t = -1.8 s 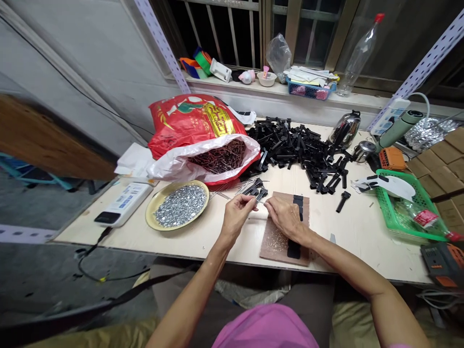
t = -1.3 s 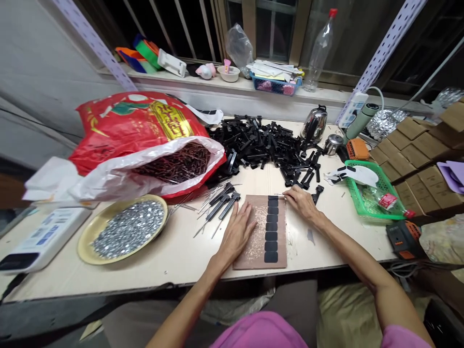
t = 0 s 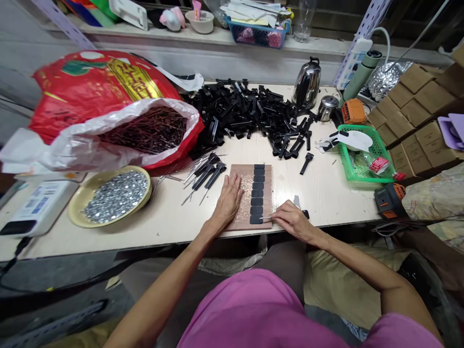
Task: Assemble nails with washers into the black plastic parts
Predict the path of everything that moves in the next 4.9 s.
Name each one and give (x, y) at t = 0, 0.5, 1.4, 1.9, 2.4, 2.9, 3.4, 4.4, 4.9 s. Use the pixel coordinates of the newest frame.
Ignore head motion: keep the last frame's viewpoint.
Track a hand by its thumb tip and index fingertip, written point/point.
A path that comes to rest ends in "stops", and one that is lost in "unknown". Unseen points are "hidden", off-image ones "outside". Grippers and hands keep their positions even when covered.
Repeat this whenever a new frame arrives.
black plastic part with nails: (289, 217) (285, 206) (281, 166) (283, 203) (266, 262) (231, 226) (187, 180) (173, 171) (165, 172)
left hand: (241, 190)/(241, 176) (241, 189)/(241, 176) (241, 189)/(242, 176) (241, 189)/(241, 176) (214, 184)/(215, 177) (201, 188)/(207, 192) (120, 187)/(129, 184) (122, 179)/(126, 186) (116, 166)/(119, 171)
right hand: (274, 216)/(269, 217) (270, 207)/(265, 208) (267, 163)/(266, 166) (270, 207)/(266, 208) (249, 259)/(252, 264) (220, 245)/(210, 242) (179, 184)/(174, 189) (160, 169)/(156, 173) (150, 172)/(151, 174)

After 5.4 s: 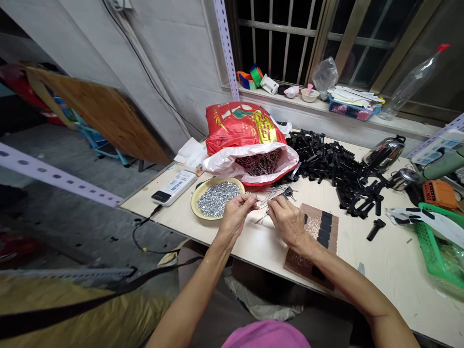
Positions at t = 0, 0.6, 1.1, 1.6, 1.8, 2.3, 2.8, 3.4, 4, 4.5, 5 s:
black plastic part with nails: (286, 213) (296, 221) (300, 222) (302, 224) (301, 227) (300, 226) (306, 225) (318, 227) (317, 231) (321, 231) (323, 233)
small silver washer: (256, 199) (269, 204) (274, 206) (276, 207) (278, 208) (281, 209) (287, 212) (290, 216) (294, 217) stops
left hand: (258, 197)/(254, 198) (274, 203)/(268, 205) (278, 205)/(273, 208) (281, 205)/(276, 209) (280, 206)/(277, 210) (282, 208)/(280, 211) (290, 213)/(285, 215) (295, 217)/(288, 218) (298, 213)/(292, 217) (300, 215)/(294, 216) (298, 218)/(294, 220)
right hand: (271, 204)/(268, 208) (278, 212)/(279, 212) (283, 212)/(282, 215) (285, 213)/(282, 215) (284, 213)/(284, 216) (287, 214)/(283, 223) (291, 217)/(288, 223) (297, 219)/(293, 223) (299, 220)/(296, 221) (301, 221)/(298, 221) (300, 221)/(300, 224)

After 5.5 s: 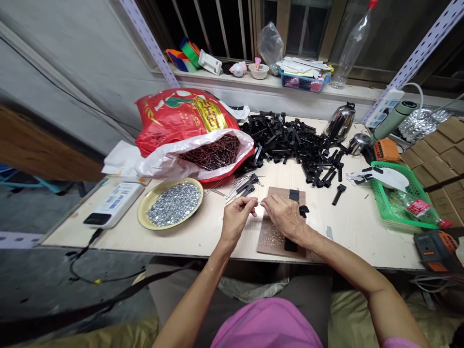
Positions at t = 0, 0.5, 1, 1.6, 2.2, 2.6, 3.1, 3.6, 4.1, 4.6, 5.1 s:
black plastic part with nails: (286, 208) (287, 208) (280, 211) (279, 210) (285, 210) (282, 211) (287, 226) (278, 212) (264, 214) stops
small silver washer: (257, 201) (258, 204) (259, 204) (257, 203) (257, 203) (260, 202) (263, 212) (262, 204) hidden hidden hidden
left hand: (259, 199)/(257, 203) (259, 202)/(257, 208) (261, 202)/(258, 207) (258, 201)/(256, 207) (258, 201)/(257, 205) (260, 203)/(261, 201) (262, 215)/(266, 214) (261, 202)/(264, 202) (260, 189)/(259, 182) (272, 192)/(264, 179) (278, 196)/(280, 202)
right hand: (261, 203)/(264, 205) (261, 205)/(265, 208) (261, 207)/(261, 207) (262, 206)/(261, 211) (263, 206)/(263, 209) (260, 206)/(266, 212) (262, 219)/(273, 222) (267, 207)/(270, 214) (264, 198)/(258, 195) (271, 190)/(268, 191) (280, 193)/(273, 193)

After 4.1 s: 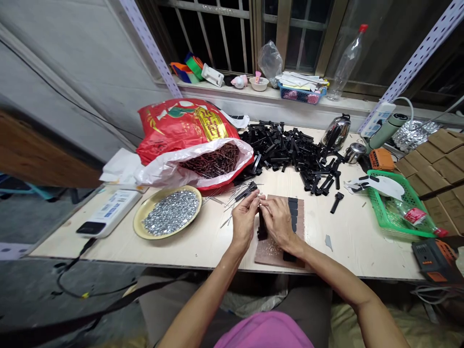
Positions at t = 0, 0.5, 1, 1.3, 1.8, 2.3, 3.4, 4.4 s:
black plastic part with nails: (262, 222) (263, 224) (263, 224) (263, 220) (260, 228) (258, 229) (270, 226) (307, 216)
left hand: (259, 198)/(258, 190) (271, 201)/(262, 187) (276, 204)/(279, 210) (278, 209)/(280, 208) (275, 211)/(281, 209) (275, 211)/(279, 208) (280, 207)/(279, 205) (292, 214)/(291, 210)
right hand: (263, 206)/(256, 204) (270, 198)/(266, 199) (279, 202)/(271, 201) (283, 205)/(274, 204) (281, 208)/(275, 212) (281, 206)/(276, 211) (283, 210)/(283, 215) (304, 213)/(300, 215)

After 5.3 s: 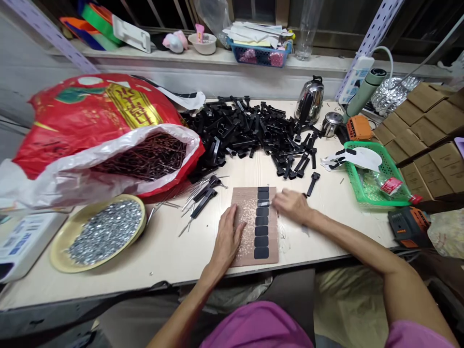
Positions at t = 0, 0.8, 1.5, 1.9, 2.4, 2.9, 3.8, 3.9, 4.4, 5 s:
black plastic part with nails: (284, 201) (283, 202) (282, 215) (282, 205) (285, 201) (291, 193) (290, 220) (292, 201) (289, 196) (289, 218)
left hand: (241, 222)/(237, 205) (241, 223)/(237, 206) (241, 222)/(238, 205) (241, 222)/(238, 205) (242, 222)/(239, 205) (242, 222)/(239, 206) (242, 222)/(240, 206) (242, 222)/(240, 205) (241, 221)/(240, 206) (266, 216)/(268, 213)
right hand: (274, 204)/(274, 209) (273, 206)/(274, 212) (270, 213)/(271, 217) (274, 209)/(276, 215) (279, 199)/(277, 202) (281, 190)/(283, 195) (276, 219)/(283, 223) (278, 206)/(284, 211) (274, 208)/(281, 213) (274, 214)/(277, 218)

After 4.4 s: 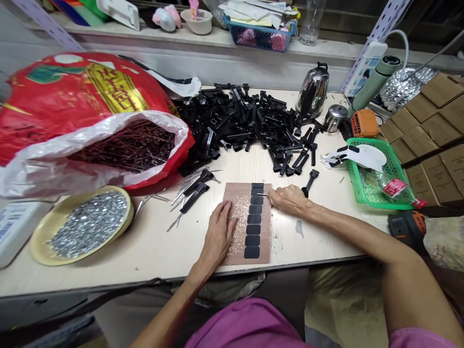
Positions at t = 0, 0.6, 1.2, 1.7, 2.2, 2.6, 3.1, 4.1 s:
black plastic part with nails: (284, 194) (282, 219) (231, 238) (226, 244) (214, 251) (210, 246) (182, 257) (190, 260)
left hand: (233, 219)/(232, 203) (255, 218)/(259, 213) (228, 225)/(233, 219) (235, 229)/(241, 224) (239, 224)/(245, 226) (228, 222)/(225, 228) (178, 213)/(195, 211) (205, 234)/(214, 238)
right hand: (268, 206)/(275, 211) (266, 214)/(269, 217) (257, 227)/(245, 212) (241, 229)/(231, 223) (247, 208)/(249, 216) (231, 214)/(234, 218) (214, 217)/(212, 214) (218, 220)/(222, 223)

